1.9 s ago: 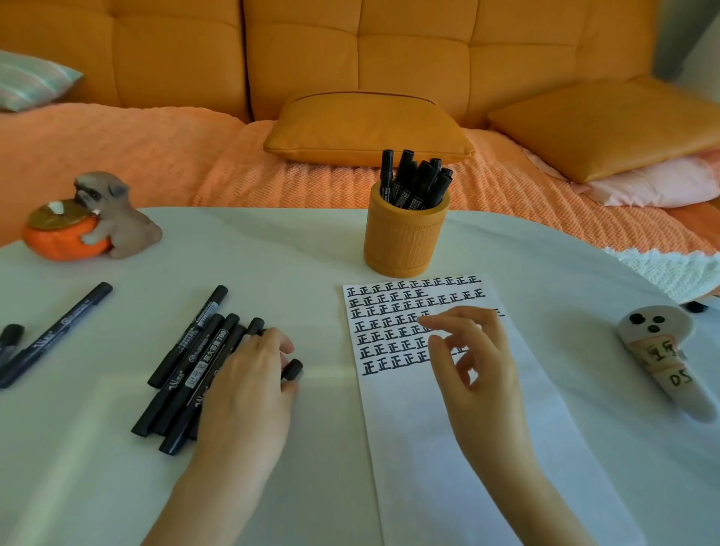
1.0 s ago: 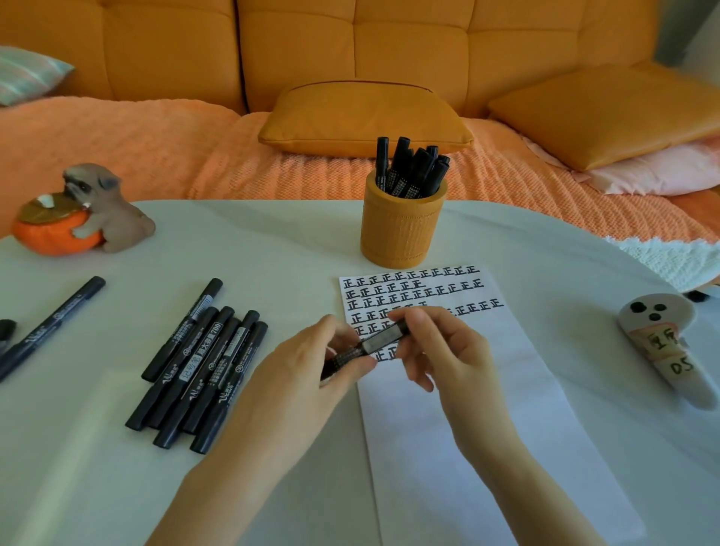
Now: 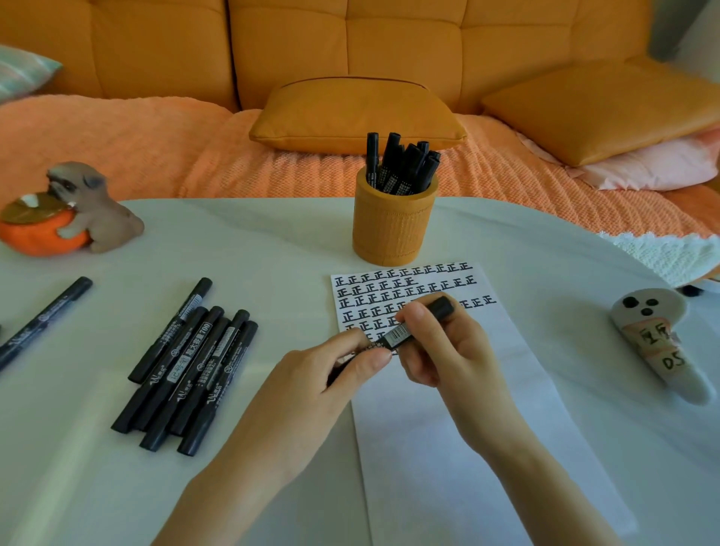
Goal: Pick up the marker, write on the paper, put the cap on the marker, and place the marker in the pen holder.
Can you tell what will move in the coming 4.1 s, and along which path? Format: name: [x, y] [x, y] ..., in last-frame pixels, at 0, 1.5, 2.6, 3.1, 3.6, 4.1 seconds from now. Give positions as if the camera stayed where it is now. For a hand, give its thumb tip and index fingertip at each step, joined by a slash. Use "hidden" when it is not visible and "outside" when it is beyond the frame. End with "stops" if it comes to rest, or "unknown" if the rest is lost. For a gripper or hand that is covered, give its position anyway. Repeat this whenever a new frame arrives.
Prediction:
black marker: [391, 339] [529, 310] [525, 313] stops
black marker cap: [340, 370] [363, 400] stops
left hand: [388, 355]/[367, 367] [390, 408]/[397, 394] stops
right hand: [402, 302]/[415, 330] [485, 293]/[489, 322] [486, 297]/[488, 321] [488, 306]/[493, 326] [487, 301]/[493, 327] [485, 300]/[488, 325]

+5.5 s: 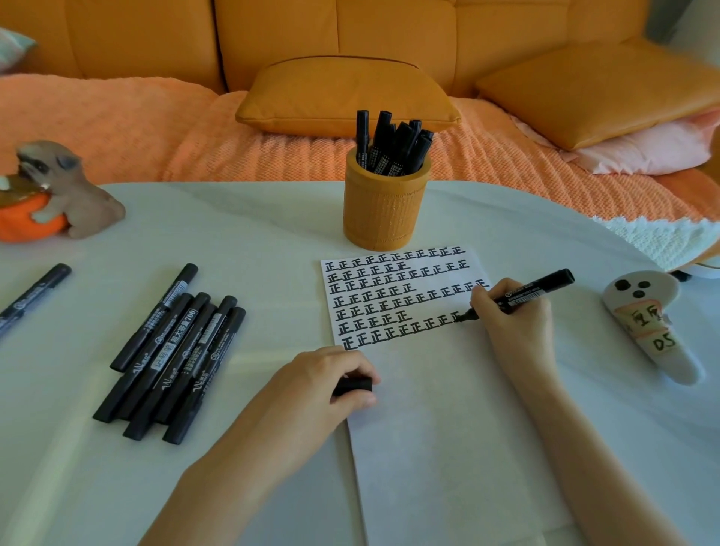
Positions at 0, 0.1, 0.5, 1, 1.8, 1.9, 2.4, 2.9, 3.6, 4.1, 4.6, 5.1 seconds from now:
black marker: [515, 297] [517, 297] [523, 297] [512, 297] [416, 327] [415, 326] [406, 318] [366, 326] [403, 210] [405, 120] [389, 150] hidden
black marker: [205, 374] [205, 374] [205, 374] [205, 374] [205, 374] [205, 374] [205, 374] [205, 374] [205, 374] [205, 374] [225, 340] [231, 354]
black marker cap: [353, 385] [354, 385] [353, 384] [352, 353] [355, 350] [355, 352] [350, 345] [318, 338] [423, 166] [419, 86] hidden hidden
left hand: [380, 391]/[385, 380] [380, 390]/[385, 380] [380, 390]/[385, 379] [381, 360]/[381, 339] [389, 353]/[374, 346] [388, 351]/[377, 351] [385, 337]/[386, 333] [355, 313]/[340, 353] [316, 295]/[329, 335] [287, 309]/[302, 328] [240, 321]/[241, 311] [242, 344]/[237, 316]
right hand: [477, 290]/[481, 312] [481, 291]/[484, 313] [487, 291]/[492, 313] [474, 266]/[472, 295] [388, 306]/[412, 339] [385, 309]/[403, 338] [375, 291]/[396, 342] [364, 324]/[360, 300] [402, 196]/[444, 130] [408, 114]/[428, 67] [397, 157]/[403, 115] [414, 297]/[397, 283]

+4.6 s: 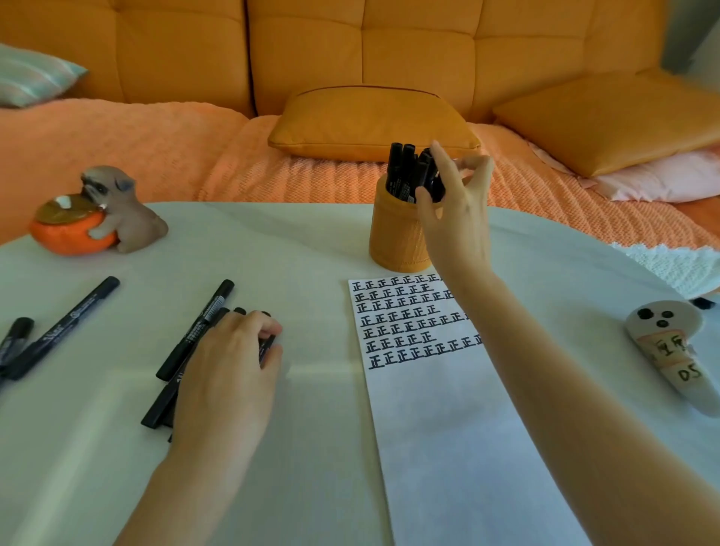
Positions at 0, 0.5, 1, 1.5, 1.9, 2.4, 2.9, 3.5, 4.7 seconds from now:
black marker: [261, 355] [264, 368] [345, 353] [388, 350] [400, 350] [411, 350] [510, 315] [558, 317] [556, 319]
black marker cap: hidden hidden [319, 372] [344, 369] [353, 376] [361, 380] [374, 375] [378, 400] [376, 399]
left hand: [277, 337]/[278, 327] [276, 358]/[272, 332] [357, 359]/[357, 343] [379, 359]/[358, 374] [393, 364]/[363, 390] [419, 355]/[391, 395] [387, 369]/[400, 365] [396, 411]/[407, 396] [394, 412]/[406, 399]
right hand: [426, 187]/[433, 149] [443, 320]/[427, 306] [374, 341]/[373, 330] [418, 321]/[391, 338] [425, 313]/[403, 340] [441, 310]/[417, 335] [484, 294]/[465, 305] [520, 304]/[527, 328] [520, 304]/[527, 329]

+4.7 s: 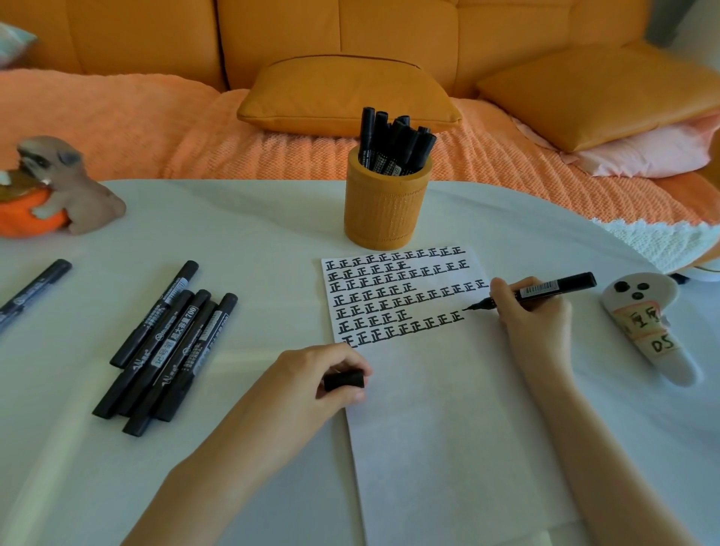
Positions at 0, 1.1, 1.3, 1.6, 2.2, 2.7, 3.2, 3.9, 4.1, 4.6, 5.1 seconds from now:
black marker: [532, 293] [531, 293] [535, 293] [527, 293] [532, 294] [529, 294] [539, 294] [455, 308] [441, 312] [416, 321] [405, 321]
black marker cap: [344, 379] [344, 380] [345, 380] [345, 379] [344, 379] [344, 378] [344, 379] [353, 343] [356, 345] [359, 345] [348, 348]
left hand: [366, 392]/[377, 379] [366, 392]/[376, 378] [366, 390]/[376, 379] [366, 390]/[376, 379] [366, 390]/[374, 379] [366, 390]/[376, 378] [366, 391]/[376, 379] [376, 355]/[363, 335] [381, 356]/[368, 337] [382, 350]/[382, 345] [378, 341]/[383, 340]
right hand: [497, 279]/[503, 304] [499, 284]/[508, 307] [499, 285]/[506, 307] [492, 282]/[503, 308] [497, 291]/[505, 309] [495, 289]/[508, 312] [506, 289]/[518, 308] [430, 284]/[431, 308] [410, 292]/[414, 321] [395, 302]/[409, 338] [384, 298]/[398, 342]

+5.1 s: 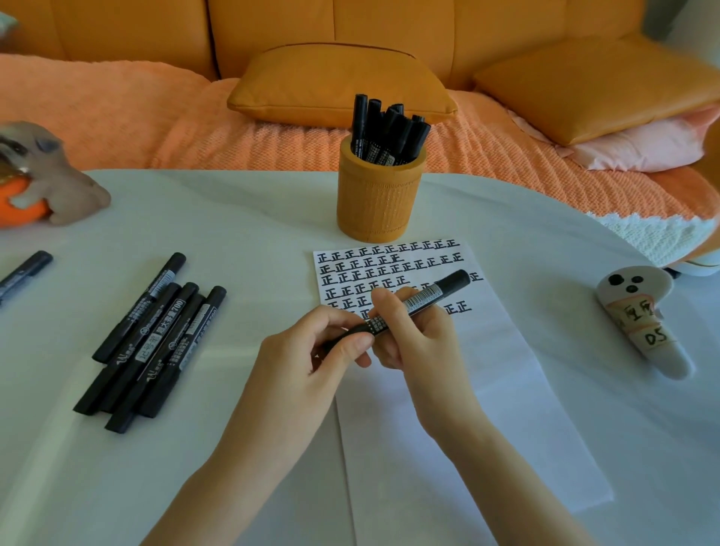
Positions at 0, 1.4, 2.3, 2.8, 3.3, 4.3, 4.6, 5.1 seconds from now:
black marker: [396, 314] [429, 90] [386, 136] [386, 136] [386, 136] hidden hidden hidden
black marker: [183, 351] [183, 351] [183, 351] [183, 351] [236, 338] [356, 314] [358, 320] [371, 318]
black marker cap: [339, 342] [470, 47] hidden hidden hidden hidden hidden hidden
black marker cap: [155, 401] [155, 401] hidden hidden hidden [314, 339] [313, 350] [315, 357]
left hand: [369, 335]/[374, 333] [307, 301]/[315, 319] [249, 309]/[252, 299] [233, 336]/[221, 300] [245, 335]/[239, 318] [348, 332]/[325, 354] [354, 335]/[326, 354] [369, 342]/[352, 347]
right hand: [376, 291]/[389, 335] [438, 83]/[488, 25] [390, 183]/[388, 160] [404, 303]/[385, 290] [383, 316]/[361, 308] [401, 283]/[373, 295] [410, 279]/[383, 297] [402, 280]/[387, 302]

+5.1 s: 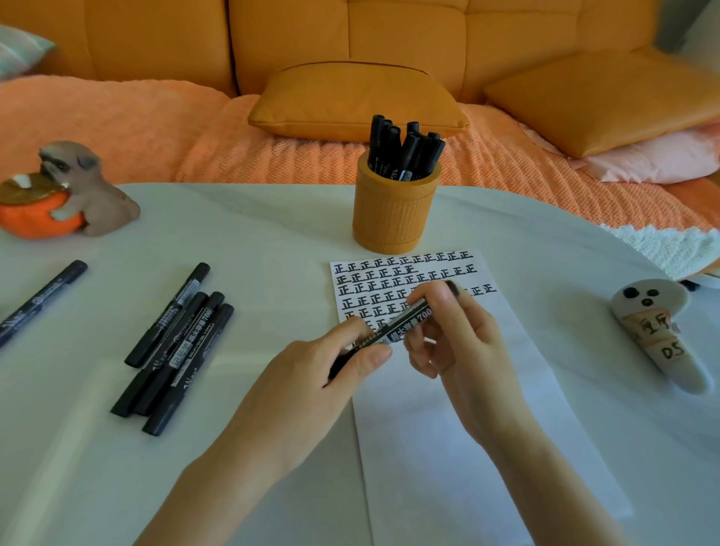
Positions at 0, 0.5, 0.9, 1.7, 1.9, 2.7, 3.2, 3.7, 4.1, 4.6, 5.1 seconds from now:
black marker: [394, 328] [499, 292] [560, 288] [550, 294] stops
left hand: [390, 350]/[372, 356] [358, 347]/[378, 346] [371, 378]/[369, 366] [372, 385]/[369, 370] stops
right hand: [420, 291]/[406, 312] [468, 274]/[447, 280] [509, 276]/[510, 289] [508, 286]/[510, 308] [506, 286]/[509, 308] [512, 292]/[518, 311] [513, 297]/[521, 311] [514, 291]/[520, 310] [516, 291]/[519, 308] [507, 290]/[512, 308] [509, 297]/[517, 310]

